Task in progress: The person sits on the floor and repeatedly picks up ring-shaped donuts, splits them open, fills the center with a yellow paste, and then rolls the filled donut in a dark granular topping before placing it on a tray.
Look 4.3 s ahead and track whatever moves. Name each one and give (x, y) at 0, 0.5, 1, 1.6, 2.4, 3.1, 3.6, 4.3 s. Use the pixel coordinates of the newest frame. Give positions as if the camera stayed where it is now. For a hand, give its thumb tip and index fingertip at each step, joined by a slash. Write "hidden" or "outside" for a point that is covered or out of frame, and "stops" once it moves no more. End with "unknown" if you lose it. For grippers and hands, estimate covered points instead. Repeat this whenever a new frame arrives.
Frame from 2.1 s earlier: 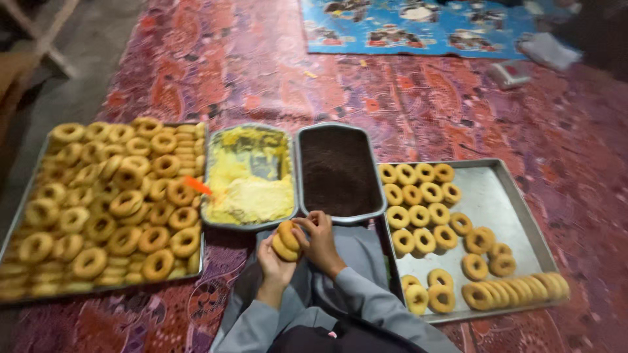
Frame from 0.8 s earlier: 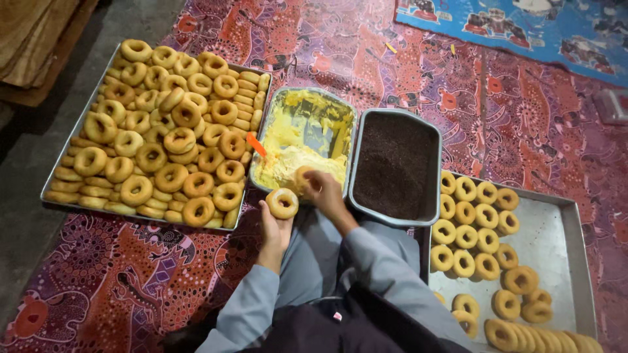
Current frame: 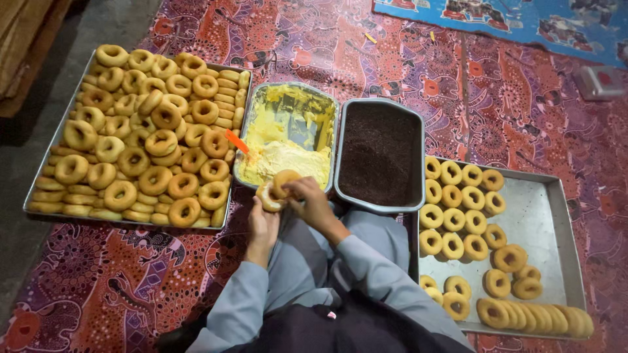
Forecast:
golden ring donut: (270, 197) (275, 196) (358, 182) (368, 177) (493, 225) (504, 237) hidden hidden
golden ring donut: (286, 182) (292, 176) (386, 187) (401, 170) (502, 222) (510, 232) (499, 225) (496, 229)
left hand: (255, 196)/(270, 187) (261, 196)/(275, 186) (357, 183)/(357, 180) (356, 173)/(365, 172) (356, 197)/(354, 188) (341, 202)/(342, 196) (345, 205)/(347, 200) (339, 203)/(342, 198)
right hand: (288, 201)/(286, 187) (295, 190)/(296, 177) (386, 188)/(389, 182) (405, 180)/(408, 172) (508, 222)/(515, 225) (512, 231)/(524, 241) (503, 223)/(505, 228) (506, 245)/(519, 235)

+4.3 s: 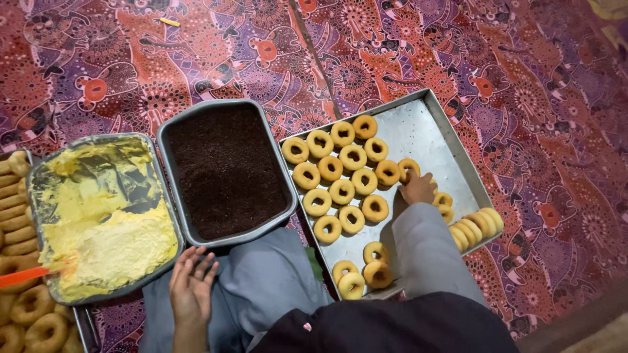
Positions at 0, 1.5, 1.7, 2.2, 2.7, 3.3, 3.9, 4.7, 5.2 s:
golden ring donut: (408, 170) (154, 273) (154, 273) (152, 269) (146, 272) (143, 268) (125, 286) (149, 278) (176, 254)
browned ring donut: hidden (129, 265) (129, 256) (135, 247) (114, 299) (128, 284) (98, 309) (105, 297) (166, 256)
left hand: (187, 262)/(193, 249) (112, 307)/(120, 288) (102, 309)/(117, 287) (104, 306)/(115, 283) (91, 308)/(112, 284) (86, 332)/(87, 329) (65, 352)/(72, 326) (80, 342)/(98, 302) (132, 290)/(139, 265)
right hand: (400, 189)/(409, 172) (121, 290)/(110, 283) (113, 279)/(104, 275) (123, 270)/(107, 266) (117, 327)/(80, 330) (123, 286)/(118, 283) (84, 352)/(76, 320) (106, 321)/(76, 321) (172, 279)/(150, 271)

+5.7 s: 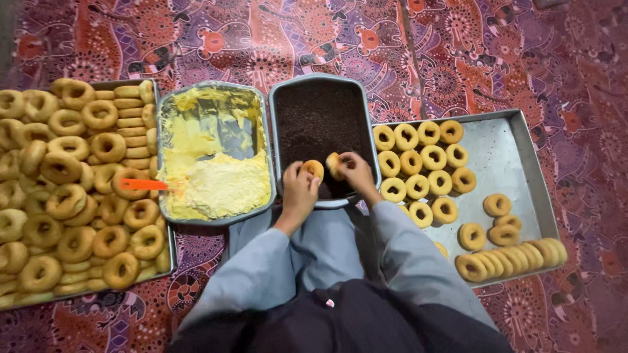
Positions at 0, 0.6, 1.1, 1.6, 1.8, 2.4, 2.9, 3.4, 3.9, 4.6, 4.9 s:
golden ring donut: (312, 172) (313, 169) (408, 179) hidden hidden hidden hidden hidden hidden hidden hidden
browned ring donut: (335, 166) (320, 162) (409, 172) (459, 203) (456, 200) (461, 204) stops
pale ring donut: hidden hidden hidden (395, 260) (395, 260) (406, 256) (281, 241) (232, 254) (207, 236) (217, 233) (216, 230)
pale ring donut: hidden hidden hidden (399, 274) (399, 274) (411, 265) (287, 233) (232, 237) (235, 189) (208, 231) (232, 195)
left hand: (315, 180)/(310, 177) (304, 174)/(313, 166) (320, 171)/(312, 157) (290, 185)/(289, 174) (290, 188)/(288, 177) (283, 216)/(283, 204) (263, 236)/(283, 221) (215, 259)/(221, 237) (196, 238)/(205, 231) (195, 237)/(210, 220) (195, 239)/(209, 219)
right hand: (341, 166)/(341, 159) (329, 174)/(326, 165) (419, 182)/(417, 180) (469, 198)/(468, 197) (465, 197)/(478, 197) (400, 260)/(413, 242) (290, 240)/(289, 221) (237, 251)/(230, 238) (235, 202)/(227, 194) (217, 240)/(211, 232) (228, 209)/(224, 199)

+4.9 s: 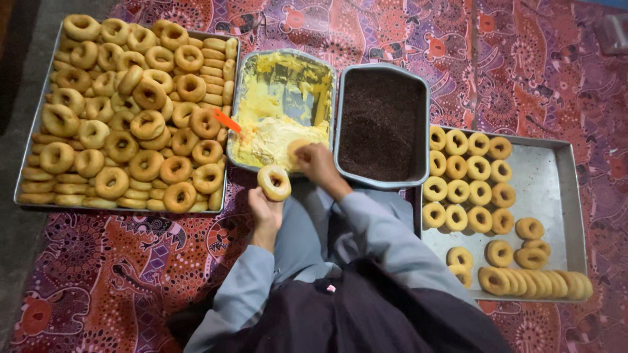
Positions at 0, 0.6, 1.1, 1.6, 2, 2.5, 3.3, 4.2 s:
pale ring donut: (274, 182) (276, 183) (327, 171) (370, 140) (363, 145) (380, 133) (374, 137) hidden
pale ring donut: (301, 151) (299, 148) (370, 151) (403, 151) (381, 137) (410, 130) (397, 127) (444, 234)
left hand: (257, 184)/(272, 170) (263, 188)/(271, 170) (314, 167)/(325, 160) (374, 143)/(369, 137) (359, 144)/(369, 138) (375, 129)/(381, 132) (365, 138)/(375, 133) (368, 162)/(369, 156)
right hand: (297, 162)/(295, 152) (295, 162)/(293, 152) (369, 152)/(372, 147) (413, 153)/(408, 145) (386, 146)/(390, 136) (406, 143)/(412, 128) (397, 144)/(397, 132) (445, 232)/(442, 228)

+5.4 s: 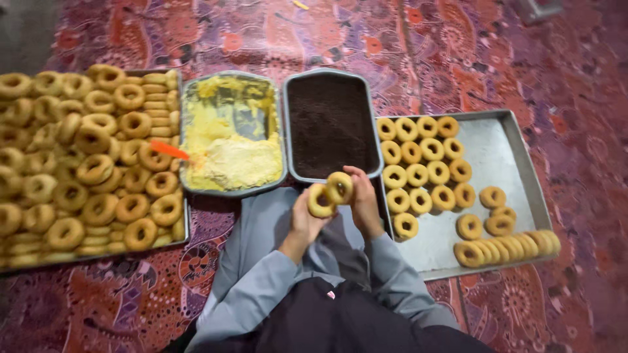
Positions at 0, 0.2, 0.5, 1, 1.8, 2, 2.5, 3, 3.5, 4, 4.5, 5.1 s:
golden ring donut: (321, 200) (276, 206) (235, 210) (238, 208) (233, 206) (231, 207) (232, 208) (250, 203) (280, 192) (322, 165) (321, 156) (383, 180)
golden ring donut: (339, 187) (275, 200) (231, 180) (238, 174) (227, 194) (220, 199) (225, 201) (248, 178) (286, 164) (348, 145) (342, 138) (392, 171)
left hand: (308, 188)/(325, 185) (257, 194)/(275, 186) (212, 215)/(227, 202) (209, 212)/(226, 196) (208, 209)/(226, 195) (206, 209)/(224, 194) (209, 208)/(226, 193) (227, 204)/(242, 192) (262, 185)/(276, 176) (323, 167)/(320, 162) (309, 152)/(319, 147) (337, 162)/(324, 149)
right hand: (349, 177)/(342, 170) (279, 219)/(277, 205) (236, 194)/(233, 189) (239, 190)/(236, 178) (237, 208)/(229, 196) (236, 209)/(224, 201) (242, 213)/(233, 204) (254, 193)/(247, 182) (294, 174)/(290, 165) (358, 147)/(354, 137) (350, 146)/(347, 138) (398, 176)/(404, 169)

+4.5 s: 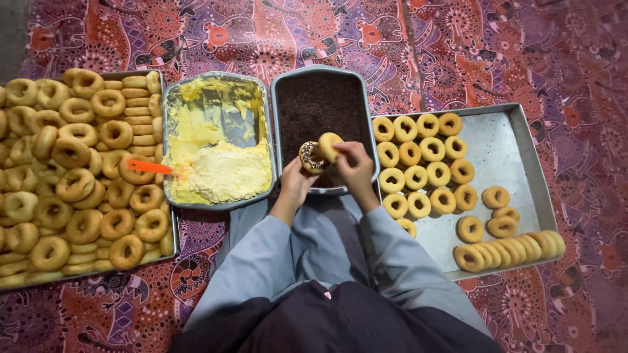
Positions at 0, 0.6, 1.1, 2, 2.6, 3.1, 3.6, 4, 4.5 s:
golden ring donut: (313, 157) (380, 181) hidden hidden hidden hidden hidden hidden hidden
golden ring donut: (331, 147) (386, 177) (427, 254) (407, 257) stops
golden ring donut: (468, 258) (468, 258) (468, 258) (453, 235) (276, 209) (222, 193) (219, 189) (217, 196) (236, 199)
golden ring donut: (482, 256) (482, 256) (482, 256) (461, 242) (270, 217) (222, 225) (220, 219) (219, 213) (219, 211)
left hand: (299, 158)/(309, 152) (328, 168)/(315, 154) (329, 178)/(329, 170) (328, 194)/(330, 188) (247, 209)/(269, 196) (190, 229)/(209, 217) (188, 227)/(205, 211) (196, 224)/(207, 208) (192, 222)/(210, 208)
right hand: (340, 154)/(337, 146) (393, 181)/(399, 172) (429, 250)/(426, 238) (455, 237)/(478, 235) (274, 213)/(277, 203) (220, 217)/(212, 207) (211, 206)/(206, 200) (218, 215)/(211, 207) (234, 223)/(223, 216)

